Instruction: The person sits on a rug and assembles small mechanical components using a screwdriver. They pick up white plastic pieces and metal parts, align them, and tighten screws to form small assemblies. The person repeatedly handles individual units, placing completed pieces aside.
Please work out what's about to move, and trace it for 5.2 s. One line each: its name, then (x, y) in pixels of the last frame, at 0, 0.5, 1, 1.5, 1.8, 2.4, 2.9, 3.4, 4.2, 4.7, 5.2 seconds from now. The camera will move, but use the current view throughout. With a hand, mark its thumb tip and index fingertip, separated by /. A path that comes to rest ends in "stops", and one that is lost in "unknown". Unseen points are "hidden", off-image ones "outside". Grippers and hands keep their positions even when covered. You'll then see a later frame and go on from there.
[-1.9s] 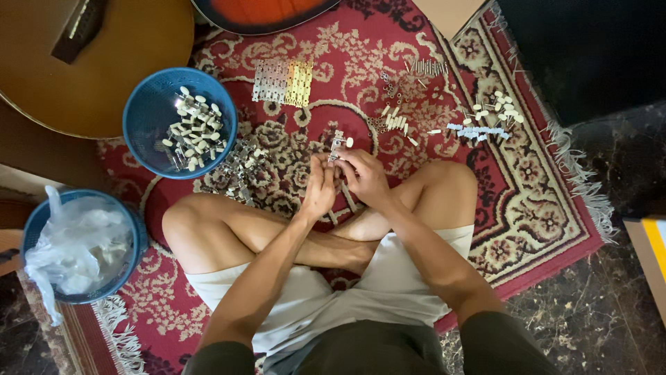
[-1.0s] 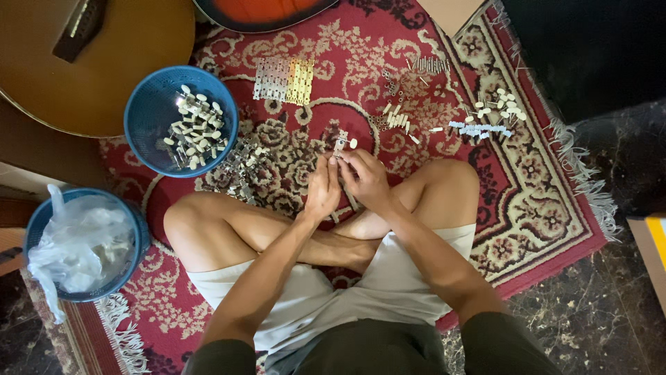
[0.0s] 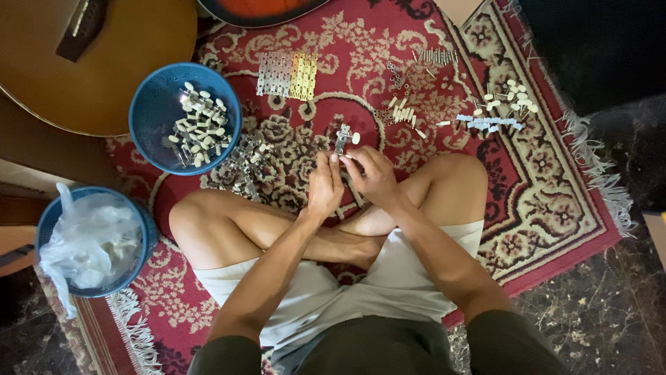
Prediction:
metal guitar tuner plate: (339, 149) (338, 149) (341, 148) (342, 148) (345, 148) (341, 150) (340, 150) (328, 145) (334, 147) (324, 143) (321, 142)
tuning peg with white knob: (478, 111) (478, 111) (478, 111) (478, 111) (478, 111) (478, 111) (478, 111) (478, 111) hidden hidden (478, 90)
left hand: (335, 159)/(339, 158) (334, 158)/(338, 160) (336, 157)/(341, 163) (335, 156)/(340, 160) (338, 156)/(341, 162) (334, 160)/(340, 167) (334, 158)/(342, 165) (325, 152)/(330, 151) (329, 151)/(333, 151) (323, 150)/(327, 149) (320, 147)/(327, 151)
right hand: (342, 159)/(345, 153) (342, 160)/(348, 160) (345, 159)/(350, 161) (346, 161)/(351, 166) (348, 161)/(353, 165) (345, 162)/(349, 163) (345, 160)/(347, 156) (413, 111)/(412, 111) (486, 104)/(495, 104) (480, 111)/(491, 108) (476, 101)/(477, 99)

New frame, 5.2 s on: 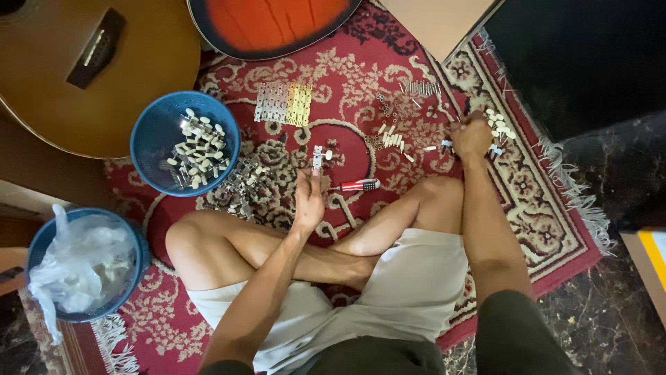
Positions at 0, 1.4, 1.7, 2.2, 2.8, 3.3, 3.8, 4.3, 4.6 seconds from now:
metal guitar tuner plate: (316, 167) (327, 169) (329, 169) (325, 172) (330, 171) (329, 173) (332, 175) (337, 175) (339, 176)
tuning peg with white knob: (459, 121) (337, 176) (338, 176) (335, 179) (337, 178) (338, 179) (341, 179) hidden hidden
left hand: (315, 172)/(321, 175) (321, 177)/(328, 174) (324, 179)/(329, 178) (317, 180)/(325, 182) (323, 180)/(329, 184) (323, 183)/(330, 185) (329, 187)/(335, 182) (339, 193)/(339, 188) (341, 195)/(340, 187)
right hand: (459, 130)/(460, 129) (330, 175)/(331, 169) (331, 176)/(330, 170) (329, 181)/(338, 171) (334, 179)/(334, 173) (331, 182)/(333, 179) (335, 179)/(344, 167) (339, 182)/(336, 174) (341, 180)/(340, 174)

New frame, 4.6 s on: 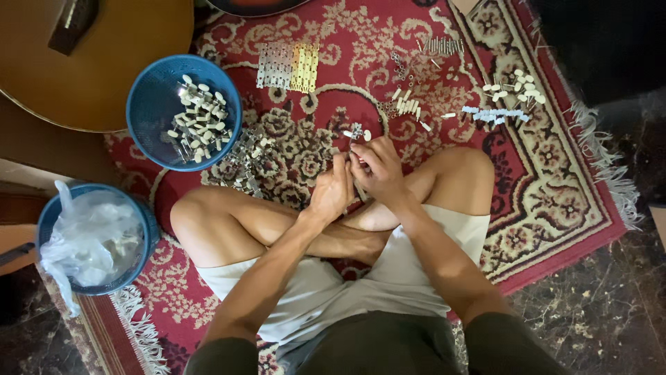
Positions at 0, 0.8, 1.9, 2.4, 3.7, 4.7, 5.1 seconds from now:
metal guitar tuner plate: (350, 148) (337, 145) (348, 152) (352, 158) (340, 146) (333, 143) (326, 143)
tuning peg with white knob: hidden (347, 153) hidden hidden (351, 153) (343, 146) (336, 139)
left hand: (352, 169)/(351, 160) (335, 155)/(341, 153) (341, 160)/(345, 167) (348, 167)/(349, 170) (335, 154)/(343, 161) (332, 149)/(336, 146) (331, 146)/(328, 145)
right hand: (352, 153)/(351, 147) (346, 159)/(351, 148) (352, 156)/(353, 165) (353, 162)/(353, 165) (352, 155)/(350, 160) (361, 145)/(363, 152) (383, 134)/(387, 136)

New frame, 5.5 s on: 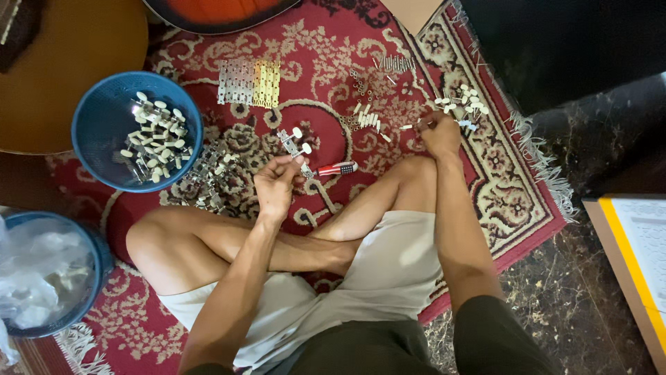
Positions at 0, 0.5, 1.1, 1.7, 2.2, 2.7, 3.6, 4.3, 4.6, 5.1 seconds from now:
metal guitar tuner plate: (295, 154) (293, 152) (295, 150) (304, 153) (315, 161) (318, 164) (317, 161) (315, 164) (300, 155) (283, 147)
tuning peg with white knob: (305, 149) (302, 149) (304, 148) (313, 153) (324, 162) (326, 165) (325, 162) (324, 165) (309, 154) (292, 144)
white plastic roller post: (385, 138) (385, 138) (390, 141) (347, 139) hidden hidden hidden hidden hidden hidden
left hand: (302, 157)/(297, 158) (295, 156)/(297, 155) (296, 157)/(297, 157) (304, 160)/(305, 159) (315, 166)/(314, 163) (319, 168)/(316, 165) (317, 168)/(315, 164) (316, 172)/(311, 167) (301, 164)/(297, 161) (284, 155)/(279, 154)
right hand: (423, 124)/(420, 121) (417, 124)/(413, 120) (388, 142)/(388, 136) (347, 144)/(345, 137) (325, 166)/(322, 158) (326, 165)/(320, 159) (326, 164)/(321, 158) (316, 171)/(318, 162) (357, 101)/(354, 96) (350, 79)/(350, 75)

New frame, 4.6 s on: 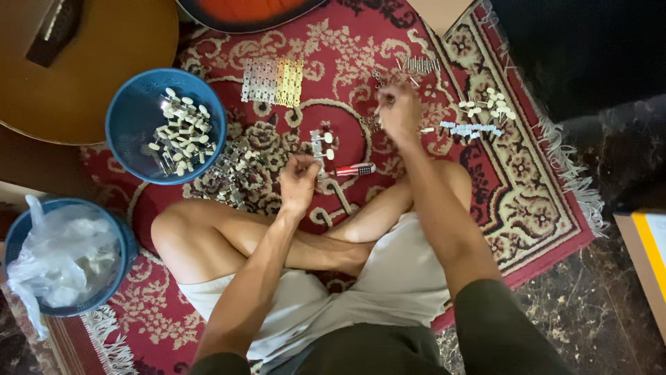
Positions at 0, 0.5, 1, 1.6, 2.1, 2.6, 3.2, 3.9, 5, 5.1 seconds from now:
metal guitar tuner plate: (318, 155) (302, 146) (304, 150) (307, 152) (310, 154) (310, 153) (309, 153) (320, 157) stops
tuning peg with white knob: (328, 154) (312, 144) (312, 146) (316, 149) (318, 151) (318, 150) (318, 150) hidden hidden (329, 156)
left hand: (319, 164)/(315, 161) (303, 154)/(298, 153) (304, 156)/(300, 156) (304, 157)/(300, 156) (309, 159)/(305, 157) (309, 160)/(306, 157) (309, 162)/(306, 157) (319, 166)/(317, 161) stops
right hand: (378, 102)/(375, 98) (372, 81)/(372, 76) (358, 95)/(361, 91) (339, 157)/(336, 151) (336, 158)/(337, 151) (337, 160)/(339, 153) (340, 153)/(343, 147) (326, 165)/(328, 165) (327, 166)/(327, 169) (333, 157)/(327, 159)

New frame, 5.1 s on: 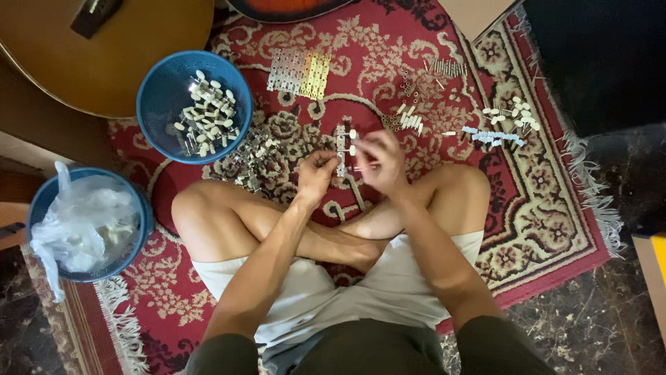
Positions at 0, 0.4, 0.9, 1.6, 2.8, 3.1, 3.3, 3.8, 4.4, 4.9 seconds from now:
right hand: (355, 151)/(350, 152) (358, 156)/(359, 152) (361, 146)/(360, 141) (347, 158)/(348, 155) (352, 160)/(351, 161) (350, 160)/(350, 157) (349, 160)/(349, 159) (351, 162)/(350, 164) (365, 153)/(361, 154) (370, 172)/(372, 158)

